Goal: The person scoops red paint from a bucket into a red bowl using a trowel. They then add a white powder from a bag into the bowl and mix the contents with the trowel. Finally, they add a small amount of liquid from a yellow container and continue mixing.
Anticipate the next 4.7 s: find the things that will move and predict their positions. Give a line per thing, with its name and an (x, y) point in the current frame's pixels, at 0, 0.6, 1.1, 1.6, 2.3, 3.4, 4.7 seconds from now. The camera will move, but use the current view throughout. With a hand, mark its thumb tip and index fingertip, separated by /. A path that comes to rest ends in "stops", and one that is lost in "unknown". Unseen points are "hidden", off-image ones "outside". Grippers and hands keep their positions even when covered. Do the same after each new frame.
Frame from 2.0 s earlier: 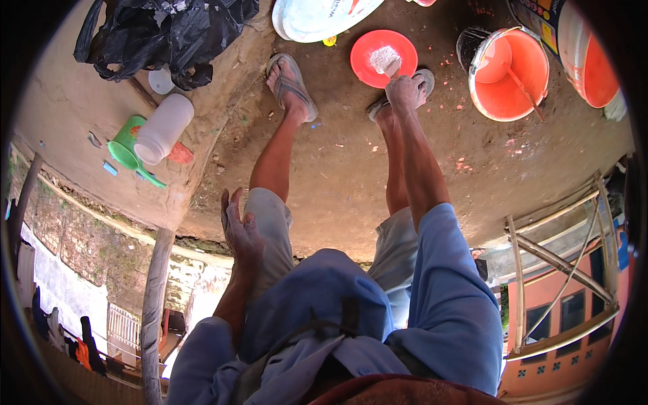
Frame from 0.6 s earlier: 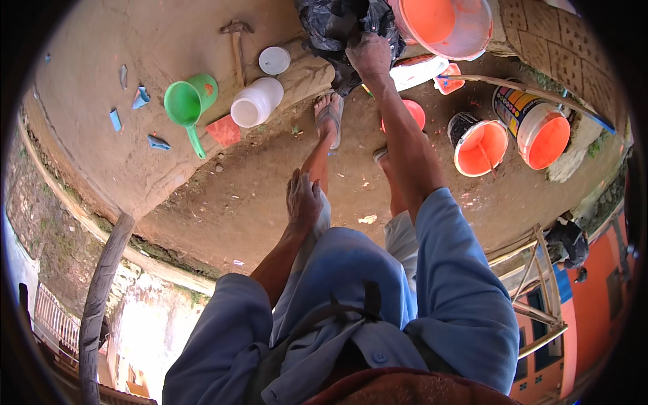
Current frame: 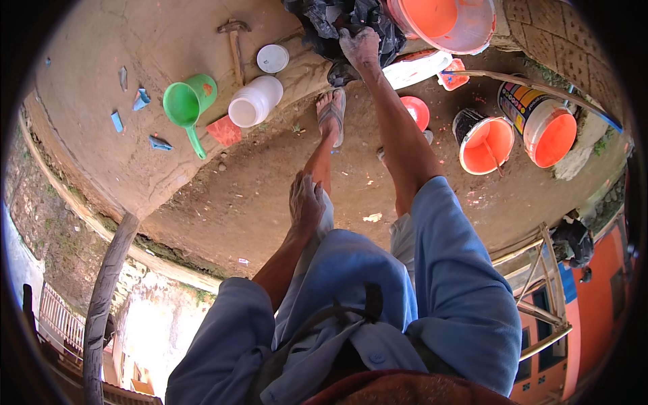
putty knife with wooden handle: hidden (347, 31) (362, 51) (411, 138) (410, 127) stops
right hand: (340, 29)/(343, 28) (360, 44)/(356, 42) (380, 71)/(374, 62) (420, 154)/(419, 147) (411, 135)/(411, 135) (409, 137)/(417, 134) (411, 144)/(411, 140)

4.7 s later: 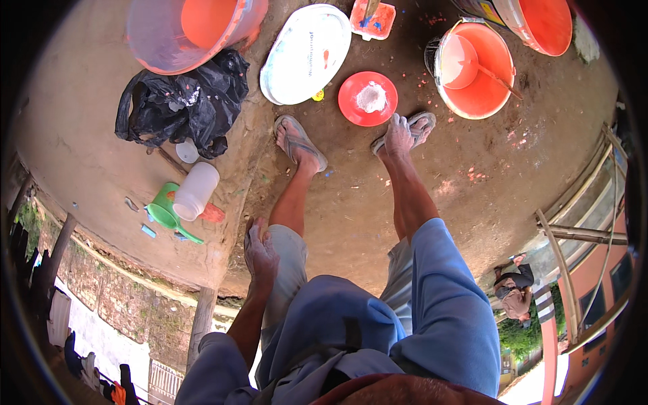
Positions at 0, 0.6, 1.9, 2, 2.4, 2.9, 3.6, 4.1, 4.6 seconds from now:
putty knife with wooden handle: (385, 108) (387, 144) (367, 122) (362, 107) (364, 67) (359, 83) (335, 120) (339, 132) (349, 147)
left hand: (266, 233)/(260, 220) (316, 239)/(306, 229) (364, 136)/(358, 138) (361, 122)/(350, 119) (360, 76)/(357, 73) (353, 93)/(347, 85) (333, 123)/(328, 118) (324, 128)/(315, 121) (417, 51)/(397, 43)
right hand: (394, 125)/(393, 120) (396, 158)/(386, 161) (452, 163)/(452, 157) (458, 164)/(456, 160) (525, 95)/(533, 92) (505, 84)/(511, 67) (417, 112)/(416, 97) (492, 67)/(495, 57) (520, 67)/(517, 71)

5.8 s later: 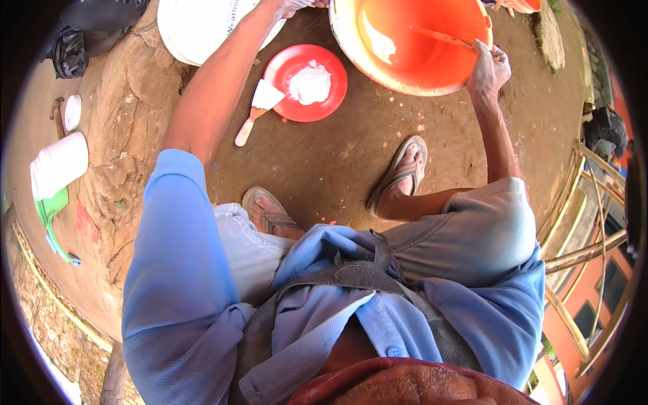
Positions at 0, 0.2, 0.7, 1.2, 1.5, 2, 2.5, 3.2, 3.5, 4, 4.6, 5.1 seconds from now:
black bucket of orange paint: (410, 36) (409, 35) (403, 37) (402, 38) (415, 46) (418, 41) (417, 41) (418, 46) (417, 44) (418, 42) (407, 44) (396, 38)
paint-coated wooden stirring stick: (448, 38) (449, 34) (444, 30) (443, 37) (449, 52) (442, 46) (438, 51) (442, 54) (450, 50) (450, 49) (449, 54) (438, 43)
left hand: outside outside (315, 4)/outside outside (355, 13)/(350, 11) (369, 14)/(362, 10) (367, 17)/(360, 10) (371, 22)/(365, 17) (370, 20)/(363, 14) (369, 20)/(363, 13) (331, 16)/(329, 4) (323, 22)/outside
right hand: (476, 40)/(485, 44) (477, 35)/(488, 39) (472, 31)/(486, 36) (471, 37)/(481, 40) (472, 53)/(481, 59) (452, 53)/(456, 51) (448, 42)/(452, 44) (453, 45)/(458, 51) (467, 46)/(469, 50) (471, 45)/(474, 48) (471, 48)/(472, 46) (460, 36)/(465, 33)

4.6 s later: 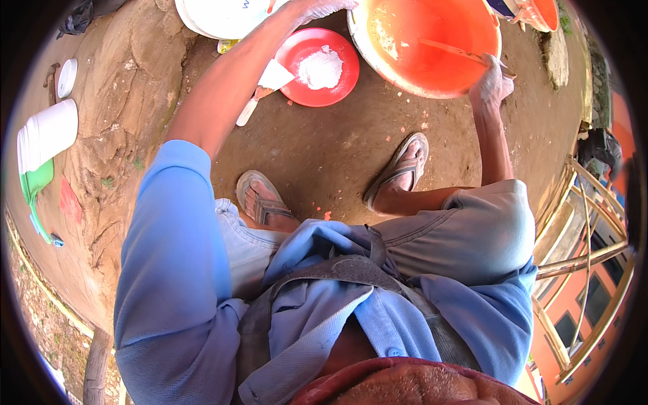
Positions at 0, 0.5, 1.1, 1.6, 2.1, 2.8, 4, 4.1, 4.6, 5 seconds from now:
black bucket of orange paint: (424, 39) (415, 32) (409, 28) (406, 24) (409, 24) (412, 32) (412, 32) (412, 32) (420, 31) (436, 38)
paint-coated wooden stirring stick: (463, 55) (456, 43) (451, 39) (446, 42) (449, 44) (452, 52) (450, 51) (450, 51) (447, 49) (454, 67)
left hand: (350, 1)/outside (341, 6)/outside (328, 7)/(332, 2) outside outside outside outside (329, 1)/outside outside outside
right hand: (486, 53)/(486, 51) (478, 40)/(483, 37) (466, 34)/(479, 36) (460, 37)/(473, 39) (464, 39)/(477, 41) (468, 48)/(481, 48) (466, 49)/(480, 52) (466, 50)/(480, 52) (479, 49)/(480, 48) (478, 61)/(477, 60)

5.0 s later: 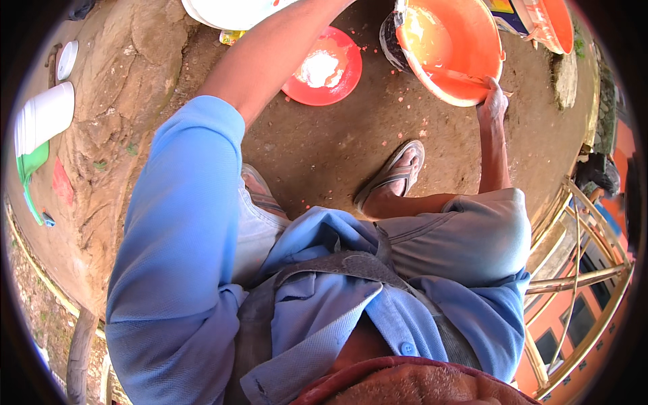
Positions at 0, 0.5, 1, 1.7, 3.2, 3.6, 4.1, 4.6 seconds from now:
putty knife with wooden handle: (262, 83) (262, 83) (264, 77) (376, 60) (232, 60) (237, 42) (228, 61) (208, 62)
shallow red bowl: (321, 66) (321, 66) (321, 66) (318, 64) (182, 89) (185, 93) stops
paint-coated wooden stirring stick: (461, 77) (474, 84) stops
left hand: outside (246, 77)/(227, 67) (265, 97)/(257, 93) (285, 53)/(290, 58) (147, 102)/(161, 87) (150, 105)/(162, 90) (149, 106)/(161, 90) (148, 101)/(162, 84)
right hand: (487, 75)/(486, 73) (537, 65)/(539, 60) (261, 97)/(274, 108) (367, 66)/(363, 70) (240, 63)/(251, 60) (243, 57)/(251, 48) (235, 74)/(246, 70) (218, 64)/(220, 52)

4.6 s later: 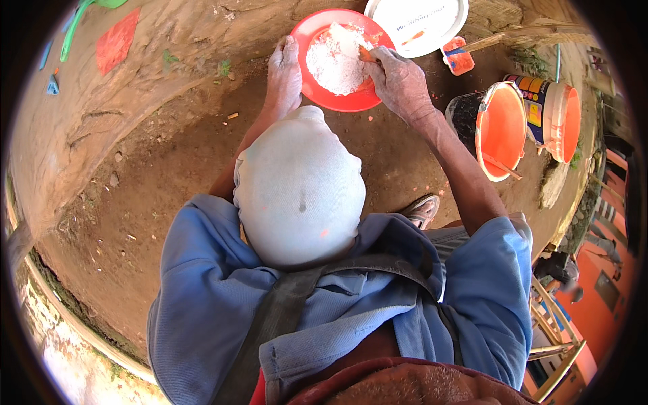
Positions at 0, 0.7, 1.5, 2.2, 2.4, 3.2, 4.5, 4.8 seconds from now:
putty knife with wooden handle: (361, 52) (369, 77) (368, 46) (363, 32) (343, 48) (328, 66) (357, 44) (342, 74)
shallow red bowl: (341, 60) (332, 52) (323, 51) (325, 49) (324, 48) (312, 42) (306, 53) (305, 52)
left hand: (289, 37)/(304, 35) (275, 40)/(292, 36) (264, 41)/(283, 37) (267, 39)/(286, 38) (266, 36)/(285, 34) (254, 42)/(274, 36) (249, 48)/(267, 43) (253, 53)/(270, 50)
right hand: (377, 60)/(381, 53) (387, 92)/(379, 74) (389, 59)/(383, 55) (370, 43)/(373, 41) (358, 49)/(356, 42) (341, 70)/(345, 73) (366, 52)/(369, 48) (350, 77)/(356, 78)

